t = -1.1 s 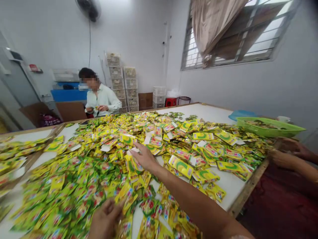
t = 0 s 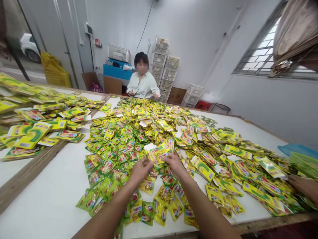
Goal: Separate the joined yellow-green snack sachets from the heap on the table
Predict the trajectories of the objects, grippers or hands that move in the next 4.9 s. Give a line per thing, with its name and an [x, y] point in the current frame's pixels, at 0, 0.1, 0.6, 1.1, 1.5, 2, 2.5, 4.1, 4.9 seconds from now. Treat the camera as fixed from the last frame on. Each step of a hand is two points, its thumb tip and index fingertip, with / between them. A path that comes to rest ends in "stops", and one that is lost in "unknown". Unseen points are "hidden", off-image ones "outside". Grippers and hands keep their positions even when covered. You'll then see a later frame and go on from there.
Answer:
yellow-green snack box: hidden hidden [155, 170] [155, 172] [154, 175] [143, 178] hidden hidden hidden
yellow-green snack box: [203, 168] [203, 168] [203, 168] [203, 168] [203, 168] [203, 168] [191, 155] [140, 177] [139, 179]
left hand: [155, 161]/[152, 163] [154, 160]/[151, 161] [157, 162]/[156, 165] [159, 166]/[158, 167] [159, 167]/[160, 167] [155, 169]/[152, 172] [120, 137]/[107, 122] [150, 173]/[147, 164] [149, 173]/[147, 166]
right hand: [160, 157]/[160, 157] [160, 159]/[159, 159] [166, 157]/[167, 160] [163, 161]/[166, 166] [162, 165]/[158, 167] [150, 171]/[148, 173] [192, 160]/[193, 162] [155, 165]/[162, 167] [150, 170]/[158, 166]

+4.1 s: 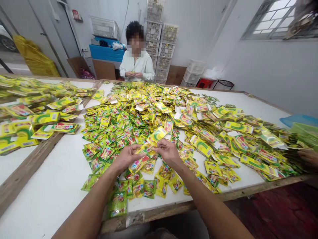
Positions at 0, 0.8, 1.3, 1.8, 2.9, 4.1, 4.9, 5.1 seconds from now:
yellow-green snack box: [157, 136] [157, 136] [157, 136] [157, 136] [157, 136] [156, 136] [133, 152] [137, 153]
yellow-green snack box: [140, 160] [139, 162] [134, 156] [136, 163] [137, 165] hidden hidden hidden
left hand: [148, 155]/[145, 147] [146, 155]/[145, 150] [140, 148]/[135, 145] [145, 153]/[143, 150] [148, 159]/[149, 155] [100, 125]/[86, 118] [140, 150]/[137, 148] [141, 150]/[138, 145]
right hand: [153, 148]/[159, 149] [148, 153]/[156, 148] [152, 154]/[158, 154] [150, 147]/[152, 145] [147, 154]/[147, 157] [159, 134]/[164, 127] [153, 153]/[154, 142] [158, 152]/[155, 144]

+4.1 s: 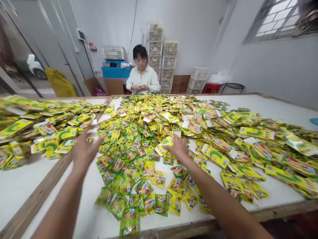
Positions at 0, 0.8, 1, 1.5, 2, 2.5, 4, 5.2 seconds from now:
yellow-green snack box: [164, 146] [142, 164] [146, 165] [150, 174] [152, 172] [151, 180] [148, 176] [148, 172]
yellow snack sachet: hidden hidden hidden hidden [176, 153] [162, 168] hidden hidden
left hand: [112, 139]/[99, 132] [149, 162]/[146, 159] [150, 162]/[147, 156] [157, 170]/[156, 166] [157, 168]/[158, 165] [158, 171]/[159, 170] [157, 172]/[157, 167] [154, 176]/[155, 170]
right hand: [167, 144]/[172, 136] [163, 165]/[163, 152] [168, 163]/[164, 154] [178, 151]/[175, 150] [176, 150]/[174, 151] [164, 160]/[166, 164] [160, 165]/[166, 166] [148, 168]/[150, 154]

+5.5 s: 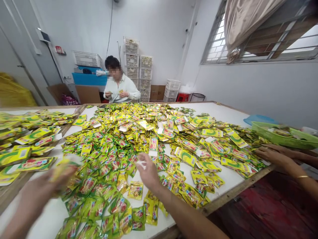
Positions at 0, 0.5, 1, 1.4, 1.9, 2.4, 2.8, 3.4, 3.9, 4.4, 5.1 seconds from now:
yellow-green snack box: [153, 145] [148, 146] [132, 178] [130, 177] [129, 178] [131, 186] [134, 189] [134, 187] [131, 186] [132, 184] [124, 183]
green snack sachet: hidden hidden hidden [159, 157] [149, 162] [144, 172] [148, 177] [146, 174] hidden hidden hidden
right hand: [136, 163]/[138, 156] [149, 153]/[151, 147] [165, 155]/[167, 155] [157, 154]/[159, 155] [147, 161]/[151, 162] [140, 175]/[141, 172] [153, 166]/[152, 159] [161, 164]/[166, 167] [140, 178]/[145, 180] [136, 178]/[141, 185] [132, 179]/[131, 178]

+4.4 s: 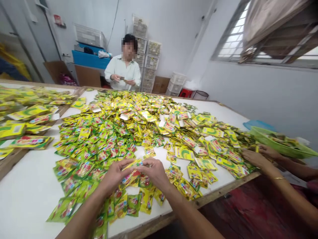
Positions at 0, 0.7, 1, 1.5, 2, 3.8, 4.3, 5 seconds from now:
yellow-green snack box: [131, 172] [123, 170] hidden hidden hidden hidden hidden hidden
yellow-green snack box: [184, 153] [184, 153] [180, 152] [135, 168] [120, 170] [125, 177] [127, 176] [127, 179]
yellow snack sachet: hidden hidden hidden hidden [152, 151] [141, 163] [140, 164] [137, 165]
left hand: [137, 167]/[138, 160] [127, 167]/[126, 159] unknown
right hand: [136, 166]/[140, 173] [132, 166]/[130, 166] [181, 160]/[179, 146] [144, 152]/[141, 151] [149, 151]/[154, 151] [137, 162]/[140, 159] unknown

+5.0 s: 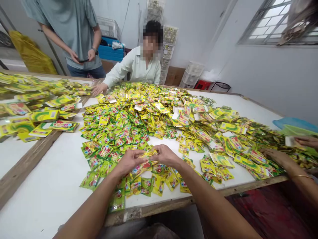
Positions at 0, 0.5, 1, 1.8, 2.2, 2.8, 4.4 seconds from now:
yellow-green snack box: [142, 164] [141, 164] [142, 161] [142, 162] [144, 157] [140, 164] hidden
left hand: [150, 158]/[150, 157] [150, 157]/[151, 152] stops
right hand: [150, 158]/[153, 157] [149, 153]/[152, 152] [152, 151]/[156, 150] [151, 156]/[154, 158] [150, 150]/[151, 151] [146, 154]/[146, 155] [145, 116]/[145, 121]

